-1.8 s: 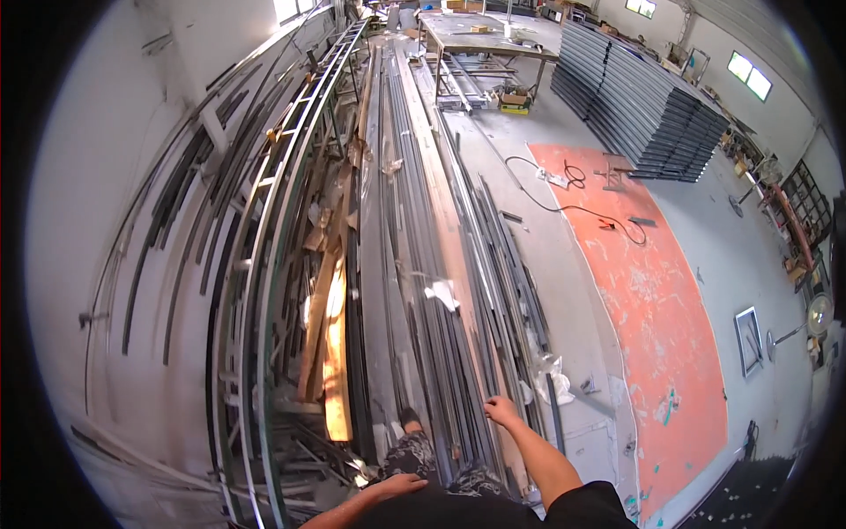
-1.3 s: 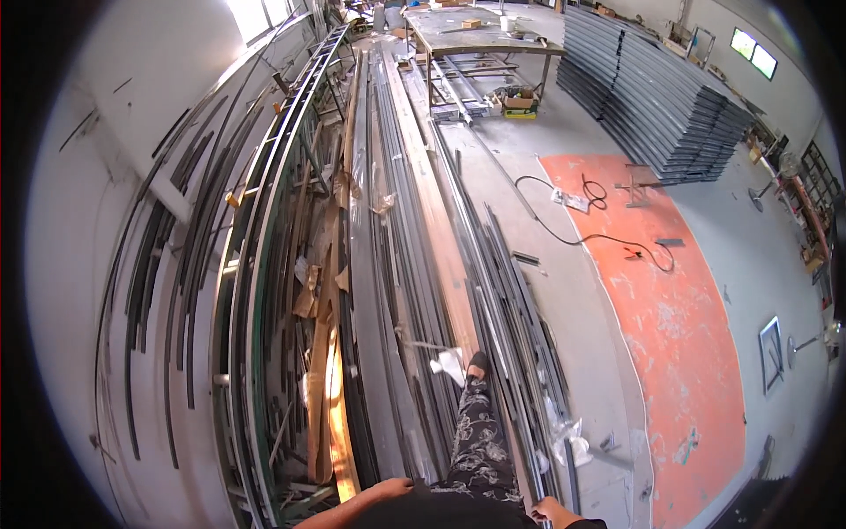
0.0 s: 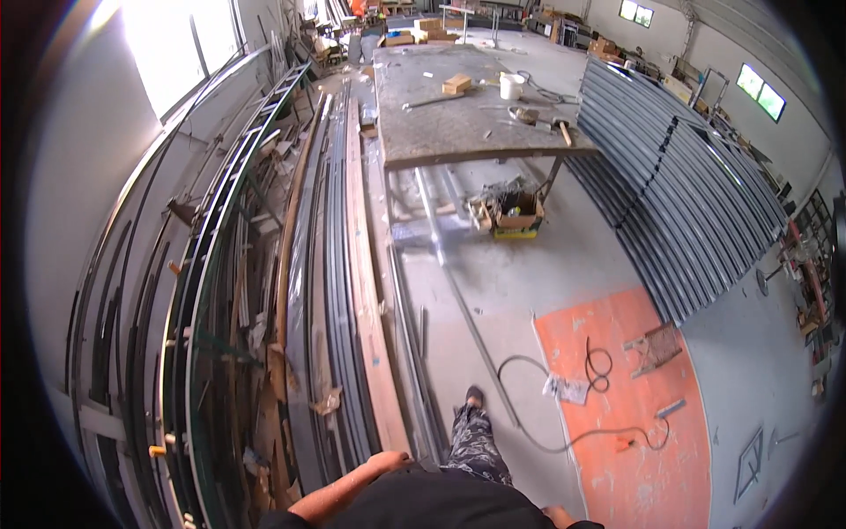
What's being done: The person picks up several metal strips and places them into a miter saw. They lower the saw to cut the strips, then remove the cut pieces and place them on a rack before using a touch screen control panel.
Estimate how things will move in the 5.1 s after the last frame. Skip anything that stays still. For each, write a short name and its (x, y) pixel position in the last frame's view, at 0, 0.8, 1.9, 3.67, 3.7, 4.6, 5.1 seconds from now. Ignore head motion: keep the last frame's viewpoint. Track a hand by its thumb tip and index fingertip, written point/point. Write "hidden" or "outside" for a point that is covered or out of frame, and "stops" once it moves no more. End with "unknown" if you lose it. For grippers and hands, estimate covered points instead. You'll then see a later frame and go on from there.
bunch of silver metal strips: (434, 101) (434, 101) (432, 101) (595, 269) (598, 272) (689, 375) (699, 469)
left hand: (413, 463)/(405, 462) (449, 241)/(444, 248) (465, 178)/(464, 186) (615, 307)/(599, 303) (618, 306)/(602, 303) (702, 390)/(689, 395) (710, 463)/(694, 474)
right hand: (541, 504)/(540, 507) (486, 228)/(486, 231) (431, 106)/(430, 105) (547, 236)/(546, 255) (547, 239)/(543, 263) (650, 359)/(647, 360) (656, 470)/(646, 464)

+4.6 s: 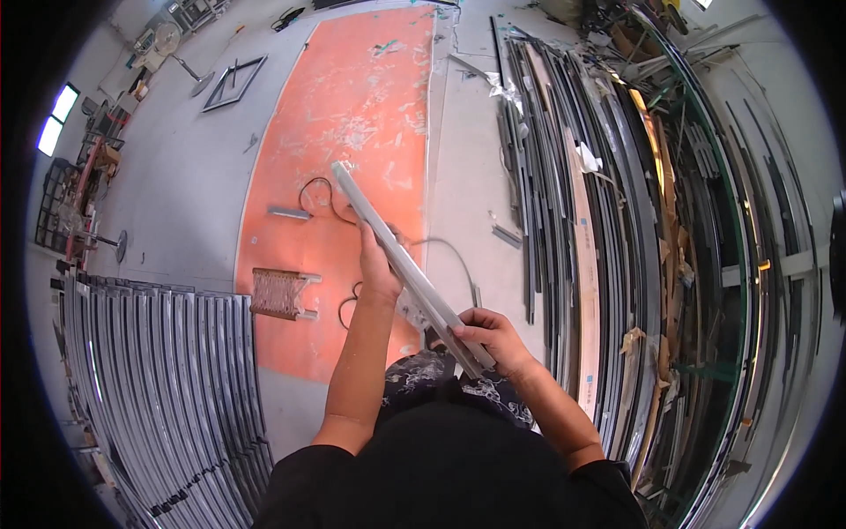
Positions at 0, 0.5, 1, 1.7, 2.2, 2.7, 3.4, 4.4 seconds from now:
bunch of silver metal strips: (411, 268) (435, 67) outside outside outside outside outside outside
left hand: (360, 219)/(391, 231) (379, 105)/(402, 111) (381, 38)/(405, 44) outside outside outside outside outside
right hand: (458, 332)/(453, 331) (473, 164)/(476, 181) (458, 66)/(466, 75) outside/(439, 4) outside outside outside outside

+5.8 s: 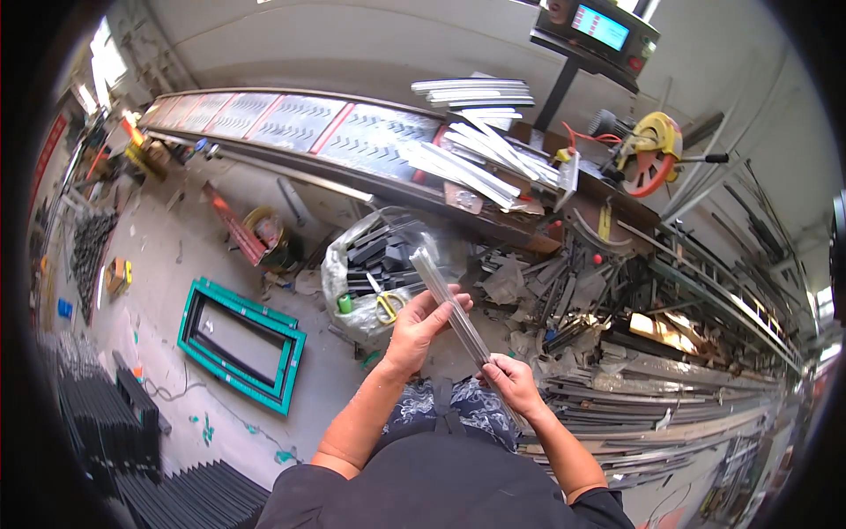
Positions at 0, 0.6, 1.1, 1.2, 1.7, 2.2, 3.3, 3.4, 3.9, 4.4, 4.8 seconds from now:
bunch of silver metal strips: (455, 312) (571, 267) (631, 281) (631, 274) (584, 221) (588, 208) (593, 201) stops
yellow miter saw head with handle: (652, 149) (652, 149) (652, 149) (652, 149) (652, 149) (652, 149) (652, 149) (652, 149) (652, 149) (657, 148) (650, 177)
left hand: (449, 303)/(456, 289) (579, 259)/(575, 260) (578, 258)/(574, 264) (565, 256)/(563, 262) (527, 234)/(527, 240) (565, 235)/(564, 241) (585, 201)/(585, 196) stops
right hand: (486, 367)/(483, 370) (573, 315)/(574, 312) (633, 291)/(639, 285) (634, 283)/(639, 279) (592, 227)/(596, 222) (588, 213)/(593, 207) (627, 249)/(628, 247) (632, 256)/(632, 254) (725, 185)/(724, 180) (706, 187)/(693, 179) (676, 225)/(676, 217)

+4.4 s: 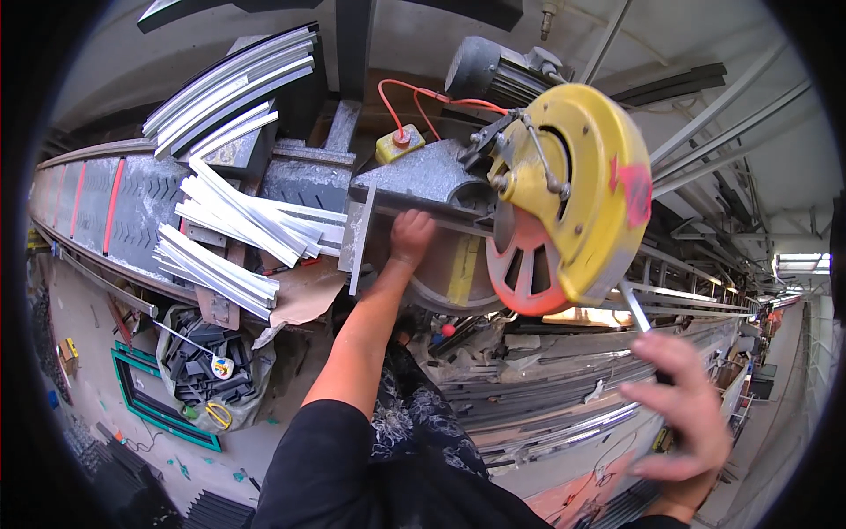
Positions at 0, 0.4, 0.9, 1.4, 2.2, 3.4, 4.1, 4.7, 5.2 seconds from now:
yellow miter saw head with handle: (575, 196) (551, 227) (551, 228) (532, 242) (457, 219) (455, 222) (465, 222) (463, 216) (464, 212)
left hand: (430, 229)/(429, 224) (429, 227)/(429, 224) (425, 226)/(425, 225) (424, 223)/(424, 222) (420, 226)/(421, 219) (419, 221)/(418, 214) (422, 223)/(421, 217) (422, 227)/(421, 217) (416, 221)/(417, 209)
right hand: (625, 485)/(632, 393) (545, 437)/(565, 396) (545, 431)/(576, 381) (501, 407)/(505, 400) (490, 402)/(500, 395) (484, 400)/(494, 392) stops

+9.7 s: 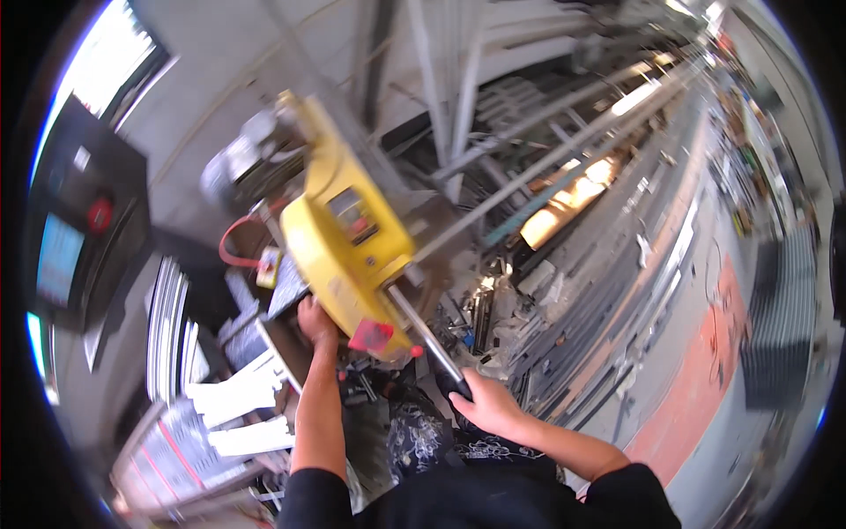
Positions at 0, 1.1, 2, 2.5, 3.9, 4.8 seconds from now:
bunch of silver metal strips: hidden (383, 377) (302, 424) (246, 459) (269, 505) (269, 512)
yellow miter saw head with handle: (346, 264) (266, 230) (237, 281) stops
left hand: (321, 300)/(321, 300) (386, 380)/(390, 372) (307, 433)/(305, 412) (261, 473)/(253, 454) (266, 513)/(262, 505) (266, 518)/(260, 512)
right hand: (454, 396)/(463, 377) (257, 391)/(263, 345) (301, 439)/(271, 421) (272, 475)/(252, 455) (275, 498)/(281, 491) (273, 506)/(276, 502)

